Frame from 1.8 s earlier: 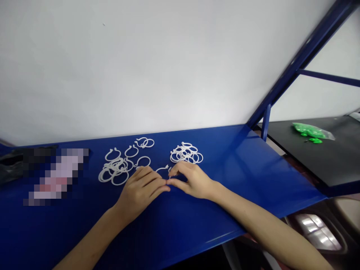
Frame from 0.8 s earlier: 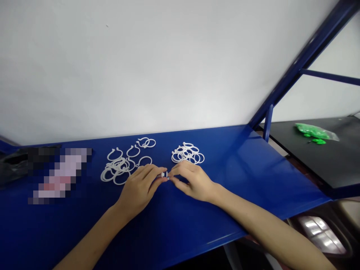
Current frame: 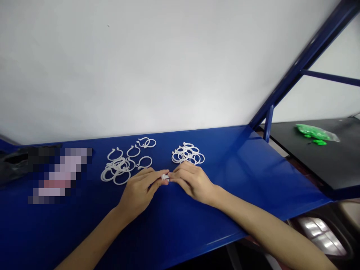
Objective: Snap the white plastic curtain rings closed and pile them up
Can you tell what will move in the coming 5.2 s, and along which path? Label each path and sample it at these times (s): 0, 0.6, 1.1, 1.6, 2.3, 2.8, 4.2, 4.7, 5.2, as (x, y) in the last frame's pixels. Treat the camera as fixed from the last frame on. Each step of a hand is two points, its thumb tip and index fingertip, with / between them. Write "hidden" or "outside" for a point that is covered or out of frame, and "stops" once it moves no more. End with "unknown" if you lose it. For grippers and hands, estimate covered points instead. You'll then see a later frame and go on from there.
white plastic curtain ring: (166, 178) (167, 176) (195, 153) hidden hidden hidden hidden hidden hidden
white plastic curtain ring: (145, 162) (145, 162) (147, 162) (157, 163) (171, 172) (168, 178) (196, 155) hidden hidden
left hand: (163, 176)/(169, 172) (168, 180)/(168, 168) (148, 167)/(148, 167) (157, 170)/(153, 167) (167, 181)/(169, 176) (164, 174)/(167, 177) (156, 169)/(158, 171) (158, 166)/(157, 164) (147, 151)/(147, 147)
right hand: (174, 180)/(167, 180) (172, 177)/(168, 176) (192, 149)/(191, 149) (187, 156)/(186, 152) (176, 173)/(172, 168) (175, 179)/(169, 178) (194, 152)/(192, 153) (195, 149)/(193, 151) (191, 153)/(190, 154)

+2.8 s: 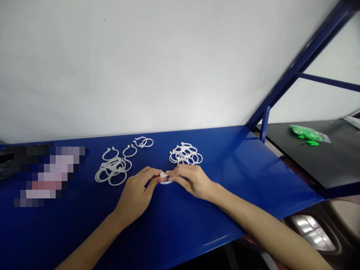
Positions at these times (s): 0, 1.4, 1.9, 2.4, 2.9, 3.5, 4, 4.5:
white plastic curtain ring: (166, 178) (194, 155) hidden hidden hidden hidden hidden hidden
white plastic curtain ring: (147, 143) (147, 143) (147, 143) (149, 147) (150, 156) (173, 176) (170, 177) (173, 172)
white plastic curtain ring: (140, 142) (140, 142) (140, 142) (142, 146) (147, 159) (165, 177) (167, 186) (164, 191)
left hand: (162, 174)/(164, 177) (154, 169)/(155, 171) (155, 166)/(154, 164) (145, 151)/(144, 147) (146, 164)/(146, 160) (158, 173)/(158, 171) (161, 177)/(165, 175) (161, 175)/(163, 165)
right hand: (173, 179)/(166, 179) (192, 152)/(190, 153) (193, 149)/(191, 151) (189, 153)/(188, 154) (186, 157)/(184, 159) (169, 186)/(166, 178) (172, 181)/(166, 180) (172, 179)/(167, 173)

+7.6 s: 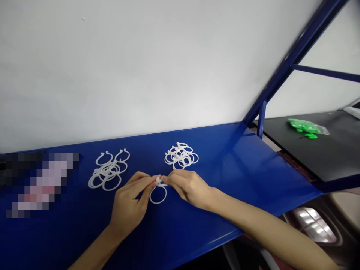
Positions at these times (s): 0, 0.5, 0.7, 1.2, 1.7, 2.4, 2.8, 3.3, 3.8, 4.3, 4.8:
white plastic curtain ring: (161, 181) (194, 151) hidden hidden hidden hidden hidden hidden hidden hidden hidden
white plastic curtain ring: (158, 195) (158, 195) (155, 190) (150, 186) (157, 183) (182, 157) hidden hidden hidden hidden hidden
white plastic curtain ring: (120, 167) (120, 167) (120, 167) (120, 167) (120, 167) (122, 168) (123, 168) (128, 167) (154, 185) (157, 180) (157, 186)
left hand: (156, 181)/(161, 178) (158, 184)/(158, 179) (155, 181)/(154, 182) (153, 176)/(151, 173) (156, 177)/(154, 173) (155, 175)/(154, 162) (131, 167)/(128, 160) (137, 167)/(131, 153) (163, 188)/(159, 168) (157, 179)/(152, 162) (156, 180)/(160, 178)
right hand: (168, 184)/(162, 185) (195, 149)/(192, 146) (194, 151)/(192, 149) (197, 146)/(196, 145) (164, 185)/(160, 180) (181, 156)/(177, 156) (194, 145)/(193, 147) (195, 141)/(194, 142) (164, 181)/(163, 177) (165, 180)/(164, 175) (165, 188)/(163, 194)

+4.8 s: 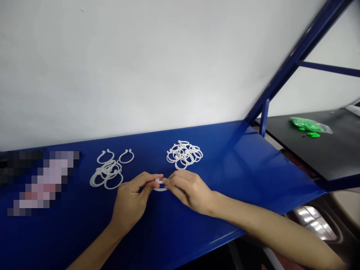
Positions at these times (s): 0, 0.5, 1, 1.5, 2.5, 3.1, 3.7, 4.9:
white plastic curtain ring: (160, 184) (182, 157) hidden hidden hidden hidden hidden hidden
white plastic curtain ring: (127, 157) (127, 157) (130, 159) (161, 170) (163, 184) (183, 154) hidden hidden
white plastic curtain ring: hidden hidden hidden hidden hidden hidden (110, 163) (161, 183)
left hand: (159, 179)/(162, 177) (145, 162)/(143, 155) (134, 162)/(133, 163) (159, 182)/(162, 183) (158, 183)/(165, 176) (127, 162)/(126, 154) (117, 161)/(116, 159) (160, 178)/(163, 171)
right hand: (168, 187)/(166, 192) (178, 154)/(176, 155) (177, 156)/(175, 153) (163, 183)/(164, 178) (169, 187)/(158, 187) (178, 153)/(177, 151) (175, 161)/(172, 159) (165, 184)/(162, 185)

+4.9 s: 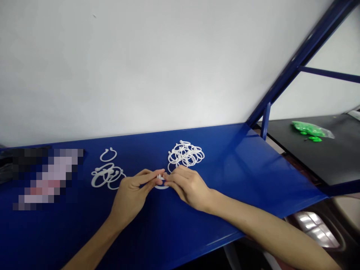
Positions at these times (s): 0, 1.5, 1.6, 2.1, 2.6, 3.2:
white plastic curtain ring: (162, 182) (179, 145) (179, 145) hidden hidden hidden
white plastic curtain ring: (108, 154) (108, 155) (110, 157) (136, 159) (155, 175) (156, 184)
left hand: (162, 177)/(165, 170) (118, 156)/(117, 156) (120, 158)/(118, 159) (144, 164)/(145, 165) (151, 168)/(151, 158) (155, 175)/(159, 178)
right hand: (167, 183)/(164, 184) (177, 145)/(177, 144) (177, 144)/(177, 144) (162, 160)/(163, 157) (166, 172)/(165, 169) (162, 187)/(160, 189)

